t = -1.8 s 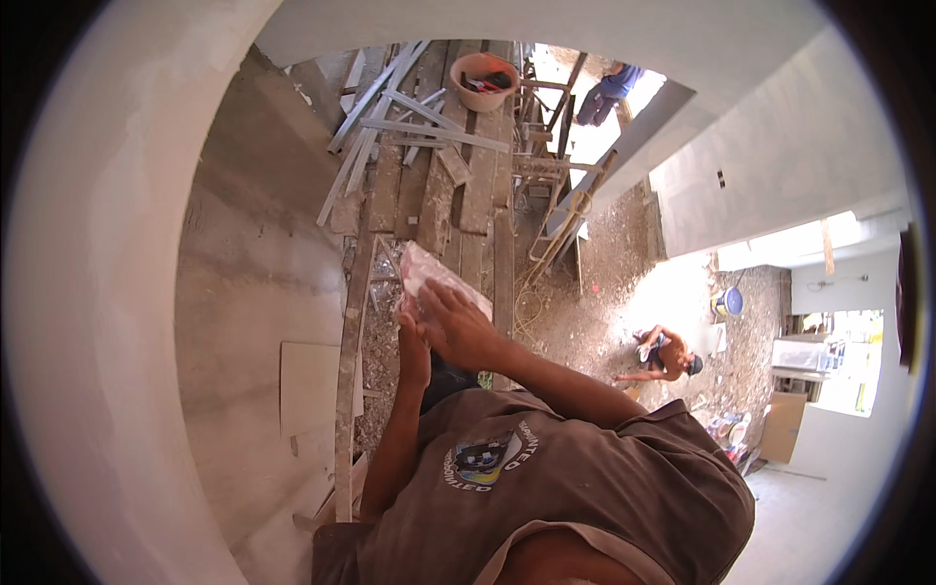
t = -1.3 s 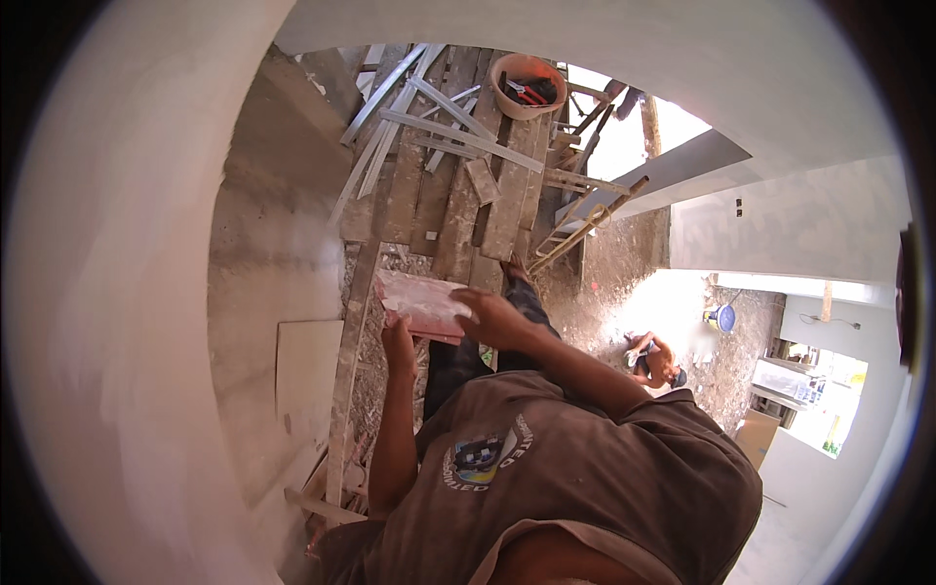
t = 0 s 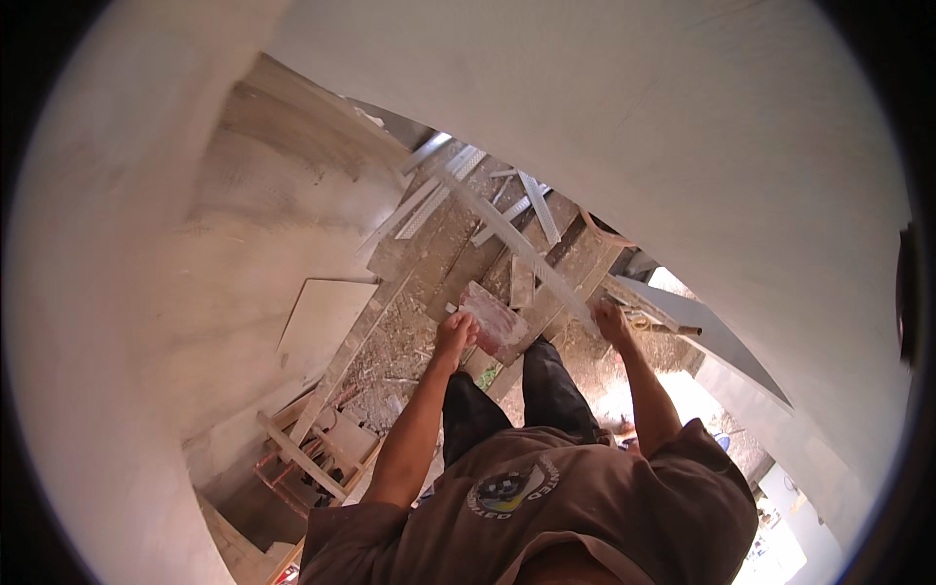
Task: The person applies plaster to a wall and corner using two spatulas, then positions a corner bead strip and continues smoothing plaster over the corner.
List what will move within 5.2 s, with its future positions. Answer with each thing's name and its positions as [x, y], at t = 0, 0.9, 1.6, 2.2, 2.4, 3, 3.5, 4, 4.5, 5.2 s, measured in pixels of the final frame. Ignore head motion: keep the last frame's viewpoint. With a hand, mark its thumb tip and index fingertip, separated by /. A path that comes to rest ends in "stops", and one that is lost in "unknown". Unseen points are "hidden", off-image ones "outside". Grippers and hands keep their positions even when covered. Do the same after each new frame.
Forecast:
perforated corner bead strip: [515, 241] [302, 123] hidden hidden hidden hidden hidden hidden hidden hidden
right hand: [596, 307]/[594, 312] [578, 282]/[589, 262] [440, 136]/[465, 99] [388, 47]/[411, 6] [388, 29]/outside [342, 18]/outside [317, 21]/outside [316, 25]/outside [344, 53]/outside [307, 24]/outside

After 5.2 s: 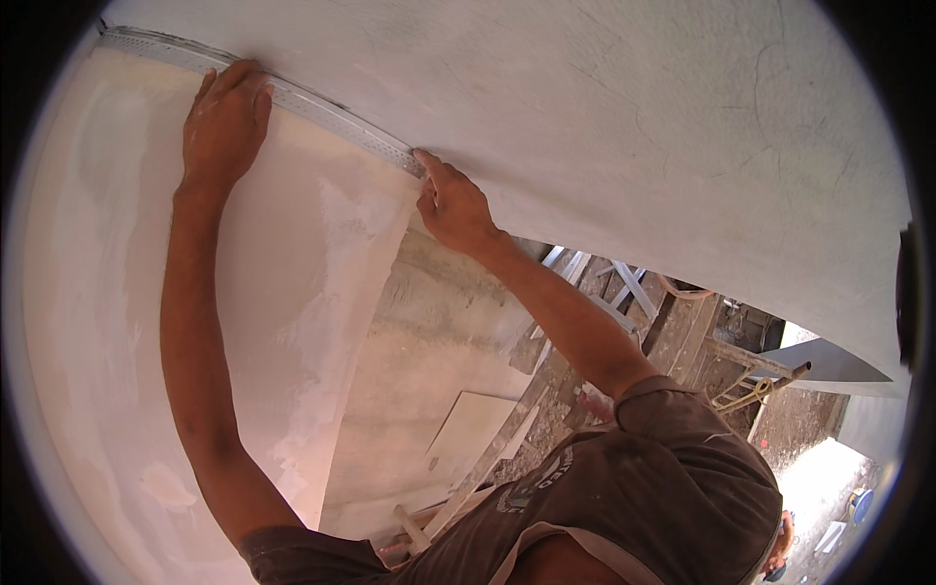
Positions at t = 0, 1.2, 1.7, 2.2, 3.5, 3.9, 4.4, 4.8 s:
perforated corner bead strip: [281, 94] hidden hidden hidden hidden hidden [396, 190] [396, 190]
red plaster-smeared spatula: [594, 404] [594, 404] [615, 403] [614, 407] [559, 361] [541, 350] [567, 336] [584, 328]
red plaster-smeared spatula: hidden [513, 369] [593, 391] [598, 389] [481, 393] [417, 422] [429, 415] [420, 421]
left hand: [262, 86]/[260, 75] [397, 292]/[376, 249] [572, 443]/[575, 449] [592, 402]/[588, 399] [534, 383]/[547, 387] [523, 369]/[541, 373] [491, 364]/[503, 365] [492, 389]/[492, 375]
right hand: [429, 200]/[424, 158] [578, 276]/[585, 275] [627, 428]/[628, 417] [616, 432]/[622, 412] [543, 406]/[549, 373] [541, 391]/[549, 350] [594, 334]/[595, 320] [616, 306]/[617, 307]

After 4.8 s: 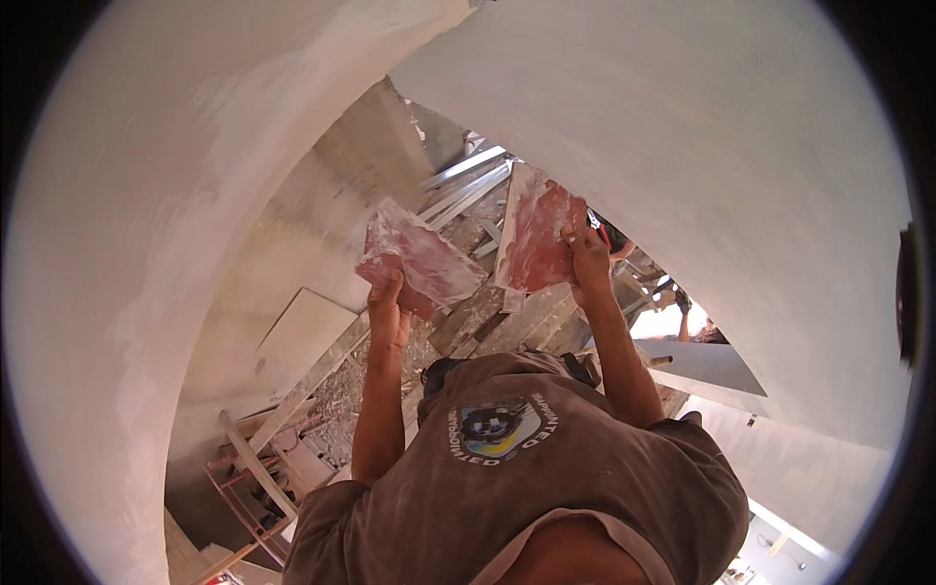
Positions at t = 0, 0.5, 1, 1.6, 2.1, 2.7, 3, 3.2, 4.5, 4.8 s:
red plaster-smeared spatula: [540, 231] [518, 216] [383, 250] [466, 324] [571, 176] [582, 208] [746, 48] outside outside outside
red plaster-smeared spatula: [417, 260] [445, 270] [428, 329] [350, 287] [442, 287] [457, 247] [445, 247] [461, 257] [411, 281] [427, 271]
left hand: [402, 272]/[401, 256] [415, 276]/[417, 261] [452, 265]/[468, 281] [392, 217]/[409, 229] [440, 265]/[451, 267] [406, 252]/[421, 257] [382, 249]/[398, 266] [387, 257]/[400, 271] [384, 272]/[402, 266] [385, 263]/[405, 259]
right hand: [569, 224]/[563, 227] [528, 229]/[520, 242] [503, 175]/[483, 189] [523, 247]/[524, 250] [561, 211]/[573, 181] [501, 262]/[492, 224] [571, 114]/[560, 106] [565, 34]/[555, 33] outside outside

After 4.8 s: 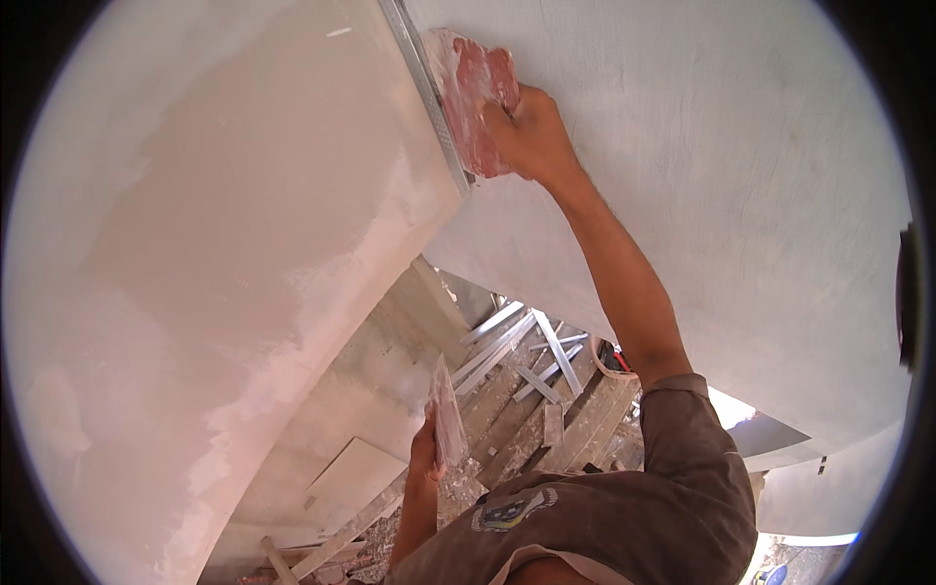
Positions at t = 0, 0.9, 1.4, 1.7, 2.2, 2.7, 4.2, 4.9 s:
red plaster-smeared spatula: [475, 102] [440, 51] outside outside outside outside outside outside
red plaster-smeared spatula: [446, 414] [446, 410] [440, 424] [438, 424] [433, 413] [428, 429] [421, 432] [421, 416]
left hand: [426, 414]/[444, 410] [427, 408]/[445, 406] [421, 424]/[438, 420] [420, 425]/[435, 423] [416, 409]/[434, 406] [410, 421]/[425, 413] [404, 432]/[418, 424] [403, 414]/[419, 407]
right hand: [484, 104]/[491, 119] [445, 40]/[457, 55] outside outside outside outside outside outside

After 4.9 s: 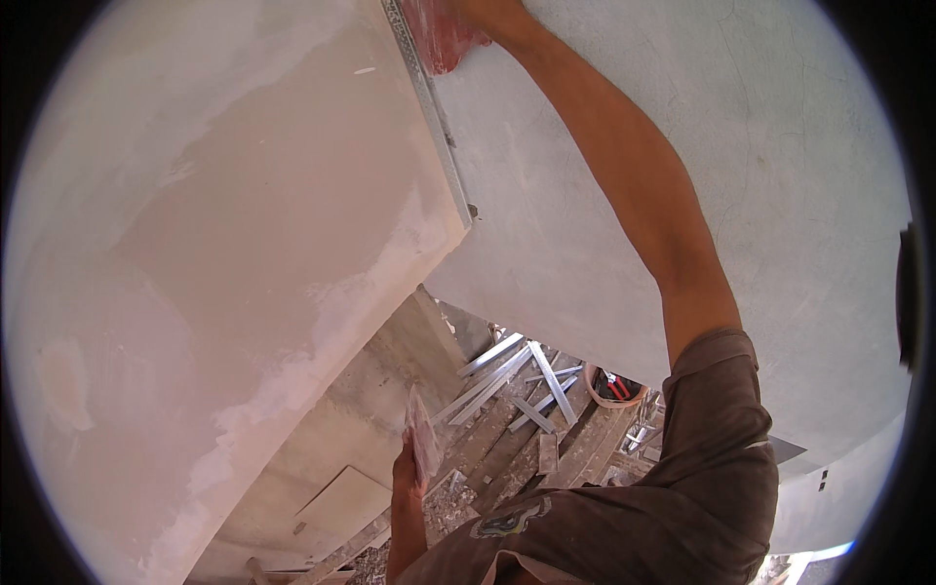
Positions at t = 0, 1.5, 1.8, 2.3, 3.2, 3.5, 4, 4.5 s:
red plaster-smeared spatula: [443, 23] [458, 110] [460, 101] [471, 125] [472, 100] [458, 98] [480, 140] [476, 181]
red plaster-smeared spatula: [421, 439] [415, 463] [426, 410] [430, 441] [438, 426] [428, 471] [418, 441] [419, 491]
left hand: [404, 435]/[420, 431] [402, 460]/[414, 456] [408, 408]/[424, 407] [415, 439]/[428, 443] [420, 425]/[434, 423] [411, 472]/[423, 471] [404, 441]/[416, 439] [402, 494]/[413, 495]
right hand: outside [461, 56]/[455, 29] [472, 67]/[473, 57] [477, 120]/[485, 111] [481, 92]/[486, 78] [473, 62]/[474, 50] [488, 132]/[494, 117] [489, 188]/[496, 174]

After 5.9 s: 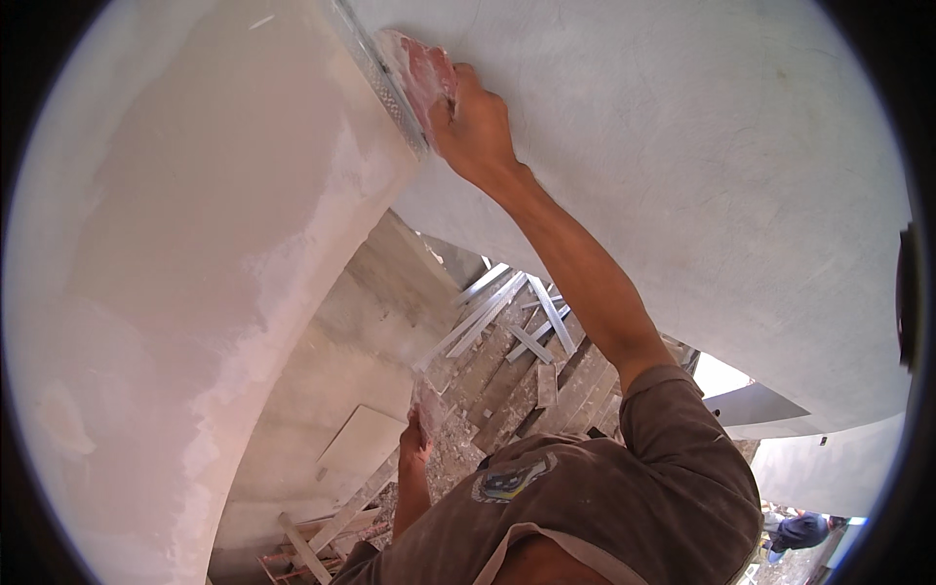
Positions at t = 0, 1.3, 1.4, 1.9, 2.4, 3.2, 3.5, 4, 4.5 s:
red plaster-smeared spatula: [421, 85] outside outside outside outside outside outside outside hidden
red plaster-smeared spatula: [426, 414] [422, 429] [419, 432] [417, 450] [415, 441] [418, 433] [417, 434] [416, 447] [415, 428]
left hand: [409, 414]/[420, 414] [423, 450]/[409, 438] [423, 452]/[408, 440] [425, 453]/[410, 443] [422, 445]/[411, 438] [413, 435]/[412, 434] [406, 423]/[409, 424] [399, 427]/[408, 430] [402, 430]/[413, 434]
right hand: [440, 103]/[447, 84] outside outside unknown

